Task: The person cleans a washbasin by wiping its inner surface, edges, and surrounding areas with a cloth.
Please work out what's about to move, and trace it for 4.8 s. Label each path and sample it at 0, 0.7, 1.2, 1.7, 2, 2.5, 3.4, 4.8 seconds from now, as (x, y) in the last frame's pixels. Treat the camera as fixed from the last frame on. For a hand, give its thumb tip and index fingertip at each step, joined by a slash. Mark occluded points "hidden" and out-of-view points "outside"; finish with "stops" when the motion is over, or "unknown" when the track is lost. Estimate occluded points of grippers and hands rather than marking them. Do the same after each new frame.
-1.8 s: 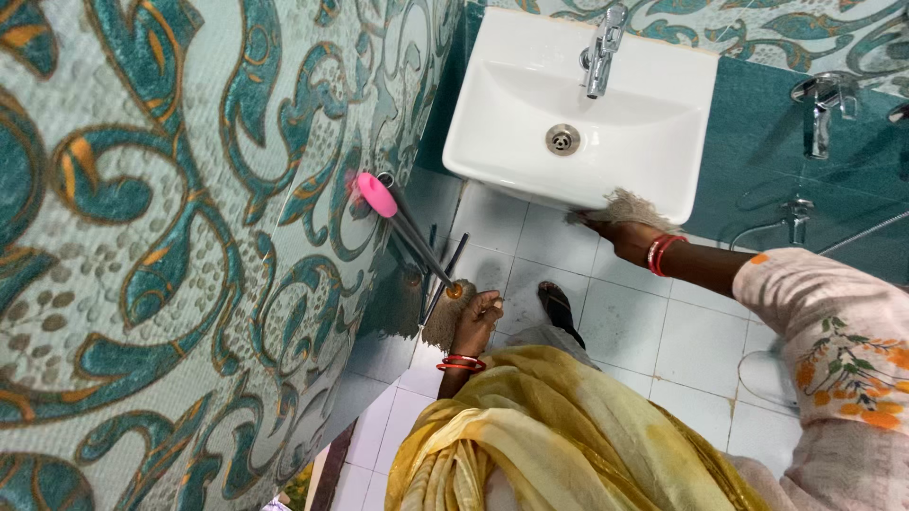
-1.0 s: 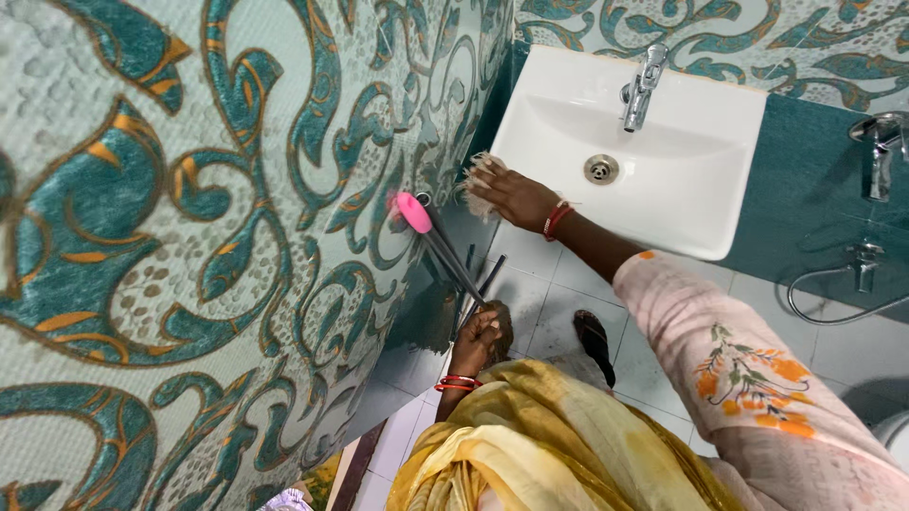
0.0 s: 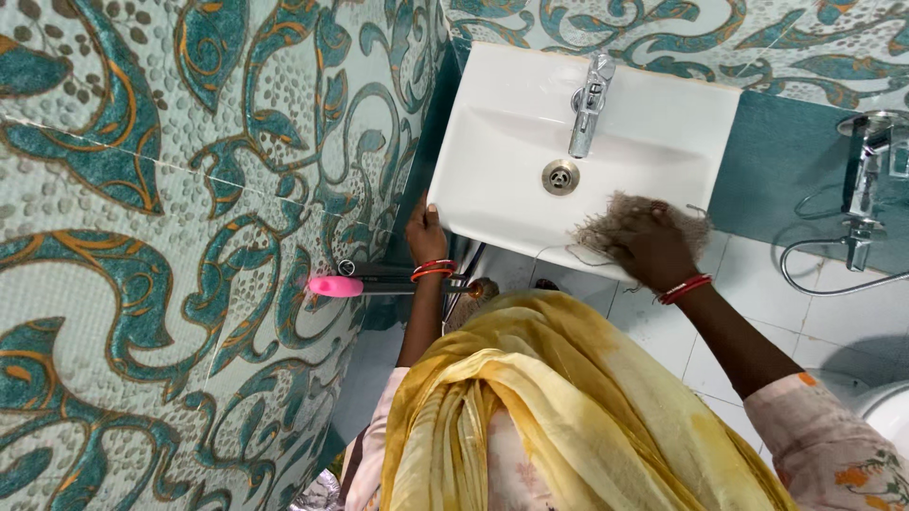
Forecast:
frayed beige cleaning cloth: (639, 230) (471, 160) (601, 180) (663, 198) (542, 183) (611, 208) (520, 215) (450, 192)
left hand: (432, 201)/(425, 190) (414, 195)/(426, 215) (431, 196)/(428, 195) (431, 198)/(427, 199) (432, 196)/(429, 200) (431, 198)/(426, 205) (430, 195)/(428, 204) (421, 194)/(421, 197)
right hand: (608, 248)/(611, 234) (465, 202)/(458, 164) (582, 203)/(584, 172) (635, 214)/(637, 188) (501, 211)/(510, 176) (570, 234)/(572, 207) (516, 230)/(506, 210) (448, 218)/(431, 186)

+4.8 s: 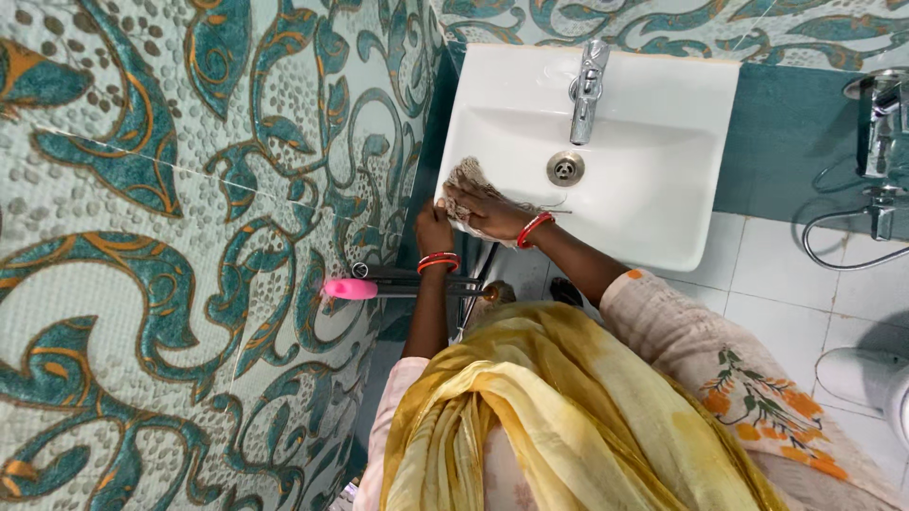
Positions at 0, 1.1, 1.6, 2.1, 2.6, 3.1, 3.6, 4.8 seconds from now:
frayed beige cleaning cloth: (469, 193) (525, 165) (586, 175) (715, 150) (654, 92) (718, 110) (688, 104) (667, 98)
right hand: (468, 219)/(450, 189) (507, 188)/(491, 149) (569, 194)/(558, 165) (731, 164)/(718, 136) (602, 116)/(612, 69) (712, 144)/(722, 100) (644, 127)/(640, 91) (641, 120)/(622, 82)

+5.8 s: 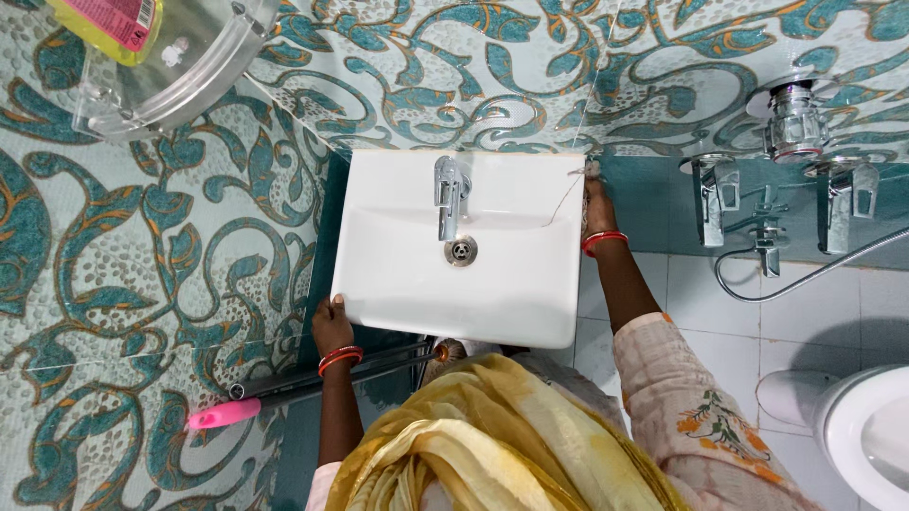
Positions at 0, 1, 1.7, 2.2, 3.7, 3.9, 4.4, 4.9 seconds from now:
frayed beige cleaning cloth: (589, 185) (551, 346) (590, 174) (574, 326) (584, 299) (541, 197) (489, 149) (537, 186)
right hand: (591, 177)/(571, 181) (573, 308)/(558, 304) (586, 167)/(586, 168) (572, 309)/(570, 297) (585, 310)/(585, 275) (547, 226)/(545, 191) (476, 169)/(436, 135) (529, 207)/(497, 172)

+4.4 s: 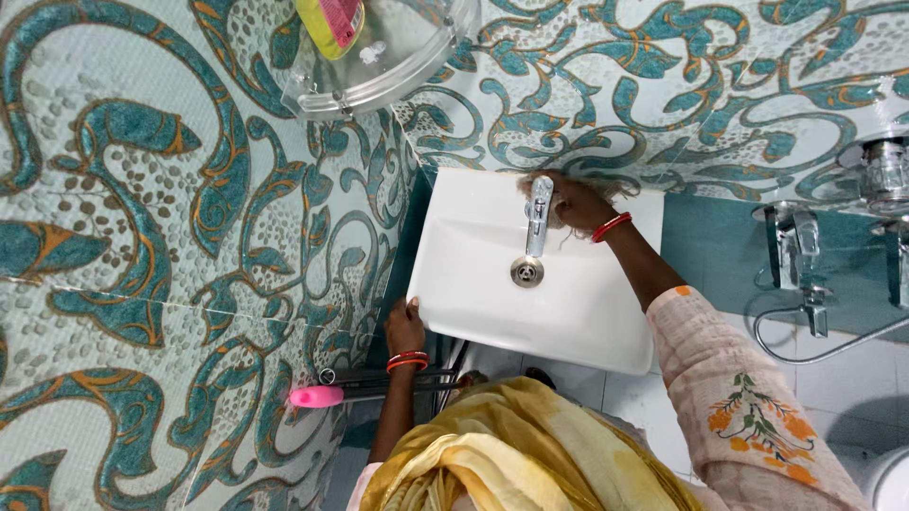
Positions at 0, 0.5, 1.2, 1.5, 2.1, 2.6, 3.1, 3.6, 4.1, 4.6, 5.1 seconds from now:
frayed beige cleaning cloth: (579, 189) (621, 228) (522, 246) (503, 210) (458, 209) (501, 213) (469, 199) (423, 286) (438, 335) (600, 374) (464, 327)
left hand: (413, 297)/(409, 303) (413, 301)/(411, 304) (417, 299)/(414, 302) (417, 301)/(415, 305) (418, 301)/(416, 301) (423, 303)/(421, 303) (424, 303)/(421, 299) (423, 342)/(417, 340) (445, 388)/(451, 389) (418, 331)/(398, 322) (414, 316)/(410, 303)
right hand: (563, 205)/(531, 170) (609, 247)/(584, 210) (511, 262)/(498, 232) (492, 210)/(506, 188) (429, 204)/(432, 184) (492, 233)/(496, 203) (437, 215)/(433, 198) (402, 314)/(404, 305) (440, 377)/(436, 374) (611, 405)/(574, 402) (460, 340)/(434, 317)

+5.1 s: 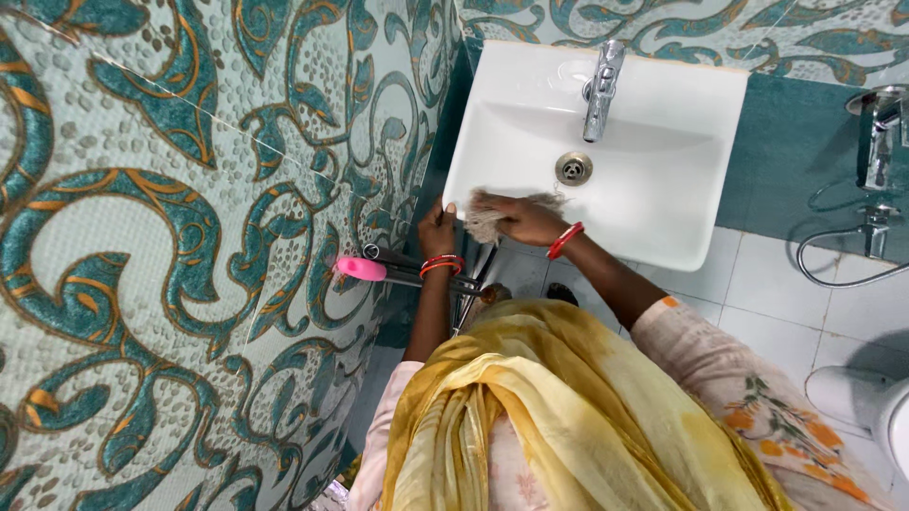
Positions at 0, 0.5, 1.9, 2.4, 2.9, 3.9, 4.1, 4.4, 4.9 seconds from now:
frayed beige cleaning cloth: (506, 213) (541, 164) (540, 208) (637, 223) (493, 155) (583, 175) (506, 151) (561, 166) (704, 149)
right hand: (501, 226)/(475, 201) (504, 186)/(500, 148) (542, 229)/(533, 208) (620, 238)/(604, 221) (475, 188)/(482, 154) (567, 206)/(562, 195) (483, 185)/(488, 138) (541, 196)/(531, 156) (708, 164)/(704, 143)

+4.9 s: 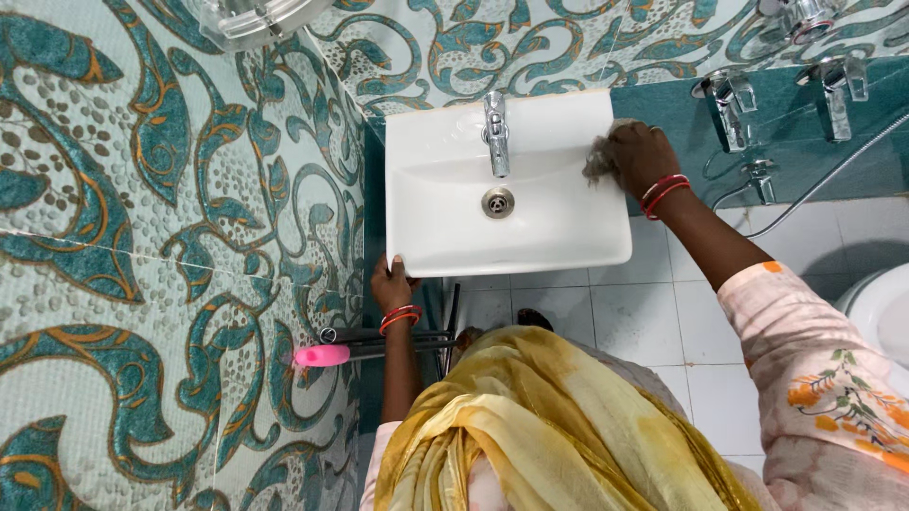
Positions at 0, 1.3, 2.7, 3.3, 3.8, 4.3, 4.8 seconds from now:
frayed beige cleaning cloth: (608, 153) (610, 200) (617, 206) (611, 141) (573, 132) (591, 114) (607, 139)
right hand: (615, 165)/(606, 149) (598, 218)/(634, 208) (605, 203)/(626, 200) (600, 145)/(619, 139) (540, 155)/(549, 113) (577, 153)/(590, 111) (615, 108)/(604, 119)

